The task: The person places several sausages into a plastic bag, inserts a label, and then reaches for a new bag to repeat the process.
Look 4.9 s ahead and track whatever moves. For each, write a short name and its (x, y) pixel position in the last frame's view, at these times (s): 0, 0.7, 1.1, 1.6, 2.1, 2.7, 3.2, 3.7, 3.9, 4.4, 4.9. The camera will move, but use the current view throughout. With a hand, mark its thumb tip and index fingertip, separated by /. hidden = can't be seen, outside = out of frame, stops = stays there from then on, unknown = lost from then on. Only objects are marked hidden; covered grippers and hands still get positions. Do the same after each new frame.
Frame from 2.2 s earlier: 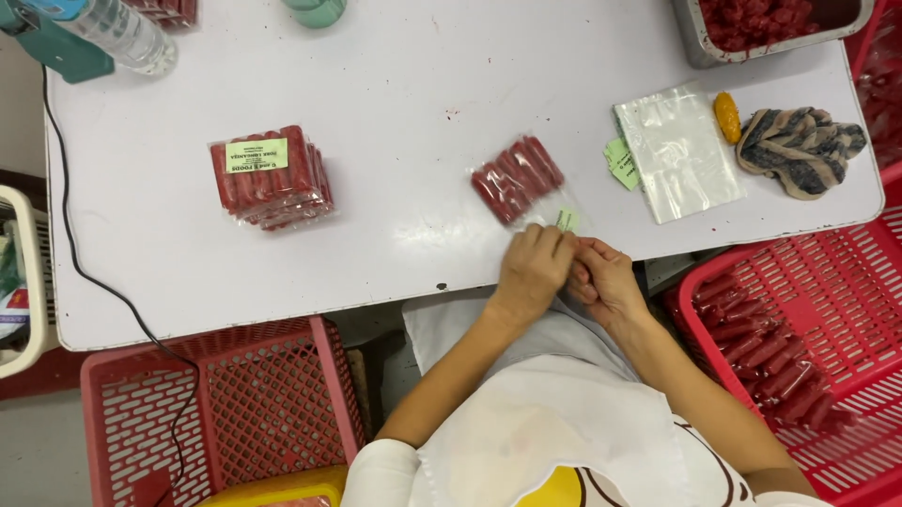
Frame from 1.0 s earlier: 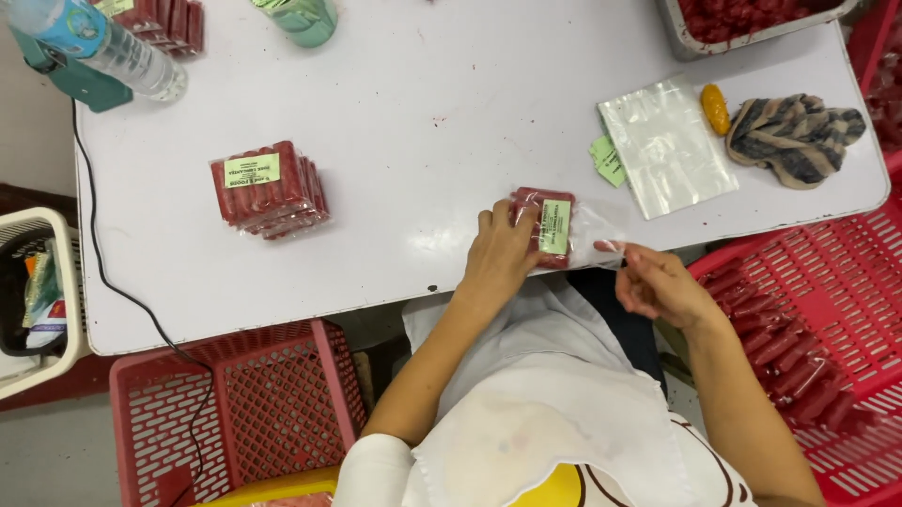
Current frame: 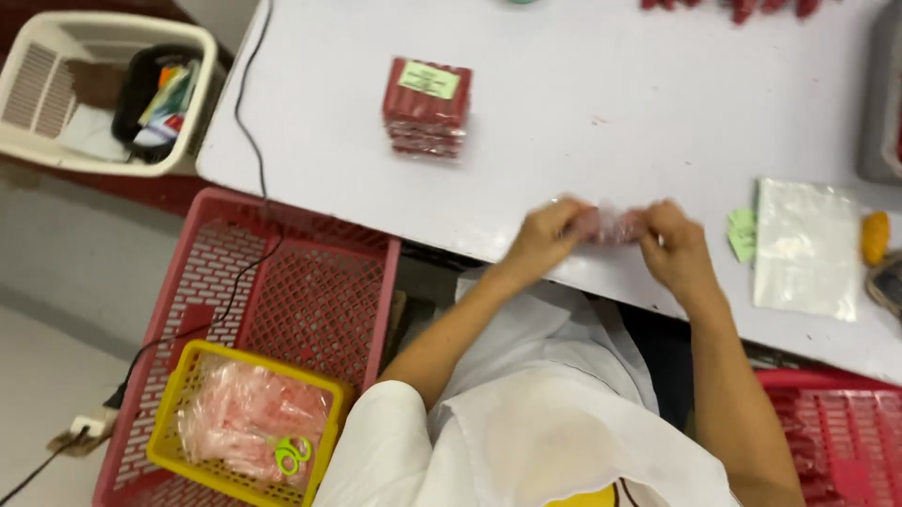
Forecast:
clear plastic bag of red sausages: (609, 224) (585, 220) (570, 210) (523, 146) (507, 133) stops
green paper label: hidden hidden (576, 197) (525, 134) (509, 120) stops
clear plastic bag: hidden hidden hidden hidden hidden (871, 268) outside (761, 237) (757, 234) (745, 232) (747, 229)
left hand: (595, 222)/(593, 220) (600, 229)/(597, 202) (563, 198)/(556, 165) (558, 180)/(545, 146) (802, 334)/(809, 328) (844, 356)/(850, 350) (867, 310)/(891, 319) (747, 284)/(769, 290) (744, 282)/(768, 288) (734, 283)/(759, 287) (735, 281)/(758, 286)
right hand: (627, 228)/(632, 227) (594, 232)/(595, 208) (625, 239)/(648, 206) (696, 311)/(697, 294) (752, 388)/(748, 373) (797, 435)/(814, 423) outside outside outside outside outside

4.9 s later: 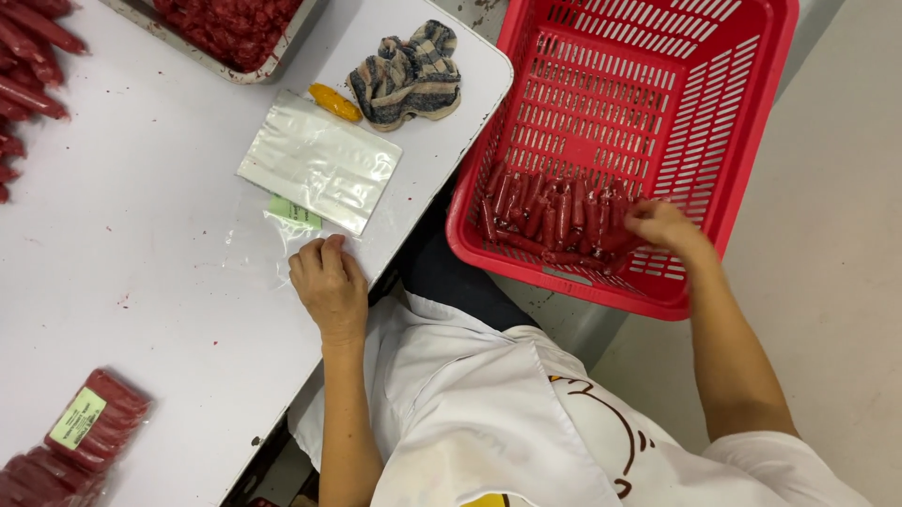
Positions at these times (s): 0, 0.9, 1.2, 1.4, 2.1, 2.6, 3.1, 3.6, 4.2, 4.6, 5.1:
clear plastic bag: (275, 238) (144, 287) (134, 323) (208, 318) (204, 342) (199, 332) (260, 307) (253, 310) (260, 321) (279, 311) (286, 305)
bunch of red sausages: hidden (605, 238) (610, 204) (456, 221) (276, 316) (238, 302) (246, 309) (244, 313) (252, 327) (259, 317) (265, 312)
left hand: (334, 254)/(340, 242) (176, 304)/(170, 300) (182, 303)/(171, 301) (266, 289)/(272, 292) (237, 308)/(234, 298) (263, 297)/(264, 291) (264, 312)/(263, 295) (222, 335)/(215, 319) (235, 326)/(230, 323) (223, 326)/(215, 325) (232, 332)/(226, 327)
right hand: (622, 224)/(628, 220) (593, 226)/(597, 216) (629, 184)/(634, 180) (480, 205)/(454, 198) (303, 317)/(273, 305) (278, 308)/(256, 304) (322, 309)/(306, 298) (281, 323)/(250, 302) (280, 342)/(242, 343) (454, 230)/(433, 225) (485, 226)/(498, 203)

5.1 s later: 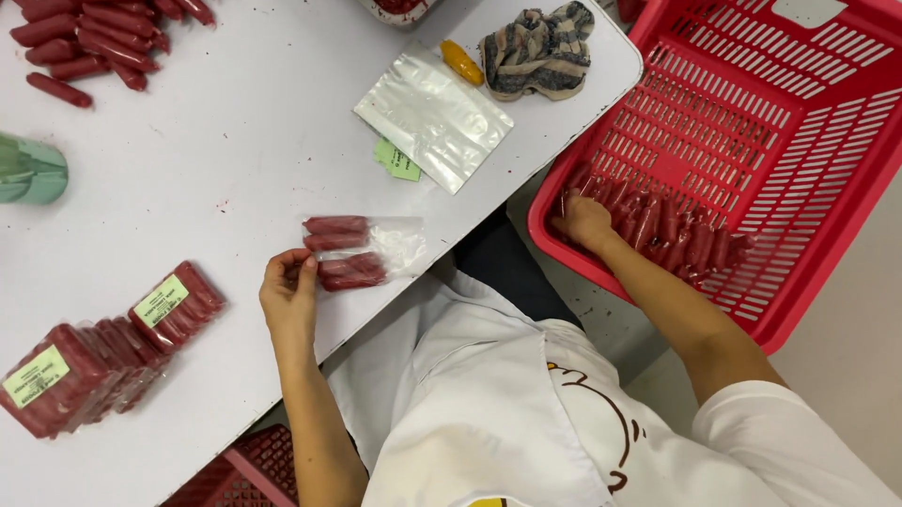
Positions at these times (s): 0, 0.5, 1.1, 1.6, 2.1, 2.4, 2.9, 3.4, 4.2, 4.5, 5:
clear plastic bag: (364, 251) (369, 247) (357, 247) (323, 254) (324, 263) (327, 268) (329, 256) (316, 255) stops
bunch of red sausages: (344, 252) (352, 251) (347, 252) (313, 251) (311, 259) (317, 265) (317, 252) (301, 252) stops
single red sausage: hidden (491, 235) (347, 252) (312, 250) (311, 259) (317, 265) (315, 250) (301, 252) stops
green paper label: hidden hidden hidden hidden hidden hidden hidden (380, 170) (374, 174) (405, 210) (360, 262)
left hand: (312, 262)/(307, 257) (311, 265)/(300, 251) (326, 281)/(302, 253) (353, 290)/(318, 271) (361, 318)/(364, 319) (353, 327)/(352, 320) (331, 255)/(319, 252) (361, 277)/(358, 273) (386, 195)/(359, 172) (388, 232)/(362, 207) (344, 305)/(347, 303)
right hand: (554, 225)/(571, 206) (500, 246)/(494, 229) (374, 261)/(367, 253) (369, 268)/(356, 238) (324, 280)/(312, 251) (345, 284)/(318, 256) (383, 266)/(373, 259) (398, 184)/(395, 176) (405, 195)/(392, 192) (423, 212)/(419, 213) (374, 270)/(379, 276)

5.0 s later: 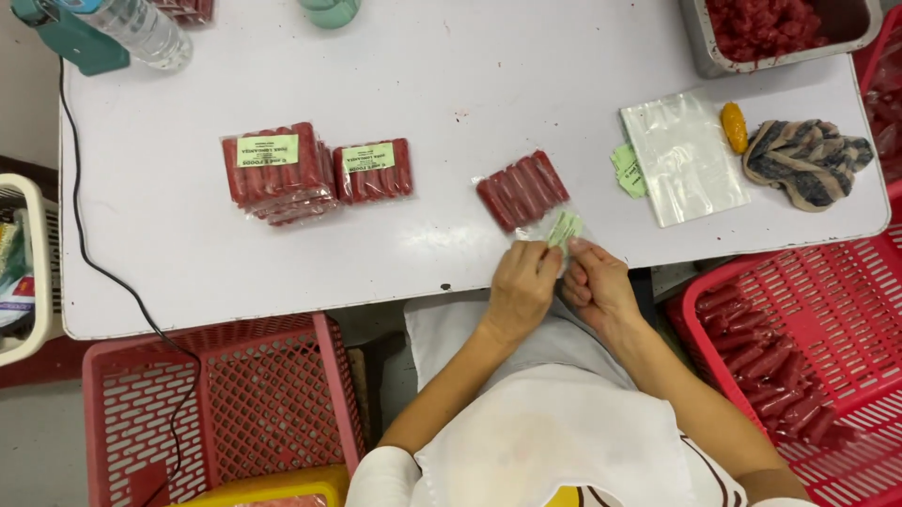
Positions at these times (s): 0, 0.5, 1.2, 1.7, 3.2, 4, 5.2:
clear plastic bag: (528, 201) (544, 222) (570, 250) (490, 225) (374, 163) stops
bunch of red sausages: (523, 190) (538, 219) (561, 261) (489, 221) (374, 163) stops
green paper label: (562, 230) (549, 220) (560, 252) hidden (362, 152) stops
clear plastic bag: hidden hidden hidden hidden (653, 169) (725, 155) (629, 134)
left hand: (560, 254)/(560, 254) (535, 252)/(536, 231) (585, 194)/(584, 196) (486, 246)/(486, 245) (392, 201)/(391, 183) (713, 210)/(711, 213) (590, 167)/(608, 162)
right hand: (569, 243)/(568, 251) (556, 228)/(558, 230) (613, 254)/(618, 237) (520, 237)/(524, 232) (405, 155)/(406, 129) (697, 357)/(697, 343) (772, 296)/(774, 282)

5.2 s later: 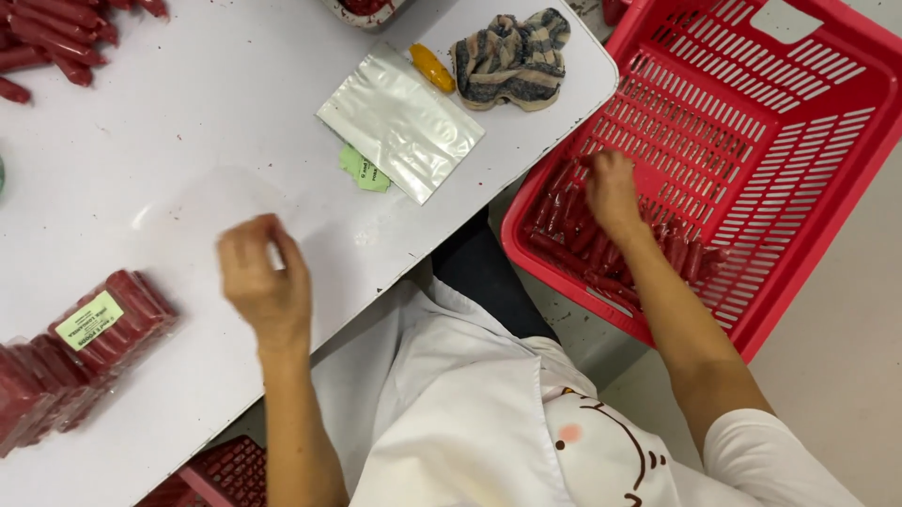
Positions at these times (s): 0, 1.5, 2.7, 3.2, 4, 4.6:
clear plastic bag: (211, 214) (266, 229) (228, 276) (284, 281) (285, 284) (292, 283)
bunch of red sausages: hidden hidden (323, 235) (323, 253) (295, 274) (294, 274)
left hand: (263, 227)/(267, 218) (310, 245)/(316, 249) (327, 257)/(325, 247) (345, 252)/(342, 242) (277, 292)/(272, 282) (274, 283)/(266, 284)
right hand: (592, 178)/(585, 165) (652, 238)/(656, 225) (341, 260)/(338, 234) (364, 282)/(337, 265) (320, 260)/(304, 244) (343, 264)/(318, 262)

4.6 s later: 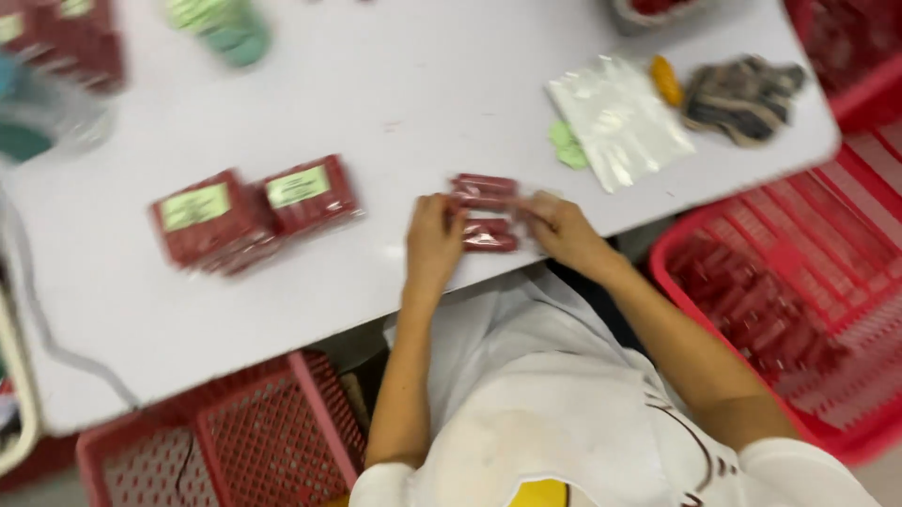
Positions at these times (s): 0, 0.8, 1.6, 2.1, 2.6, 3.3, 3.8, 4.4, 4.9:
clear plastic bag: (500, 215) (507, 215) (487, 211) (467, 217) (455, 211) (475, 208) (460, 215) stops
bunch of red sausages: (485, 213) (489, 213) (476, 210) (459, 212) (445, 202) (467, 193) (448, 203) stops
single red sausage: hidden hidden (492, 212) (459, 212) (444, 200) (467, 193) (448, 203) stops
green paper label: hidden hidden hidden hidden hidden (554, 154) (554, 154) (569, 154) (585, 199)
left hand: (462, 215)/(455, 213) (467, 222)/(456, 204) (455, 224)/(442, 195) (441, 217)/(431, 191) (482, 228)/(480, 220) (470, 267)/(454, 243) (476, 275)/(465, 257) (576, 180)/(552, 156) (557, 211)/(558, 190)
right hand: (533, 220)/(513, 209) (681, 288)/(688, 271) (518, 232)/(518, 209) (486, 256)/(489, 250) (498, 216)/(481, 192) (486, 239)/(487, 202) (508, 244)/(492, 197) (593, 179)/(587, 170) (598, 203)/(598, 206)

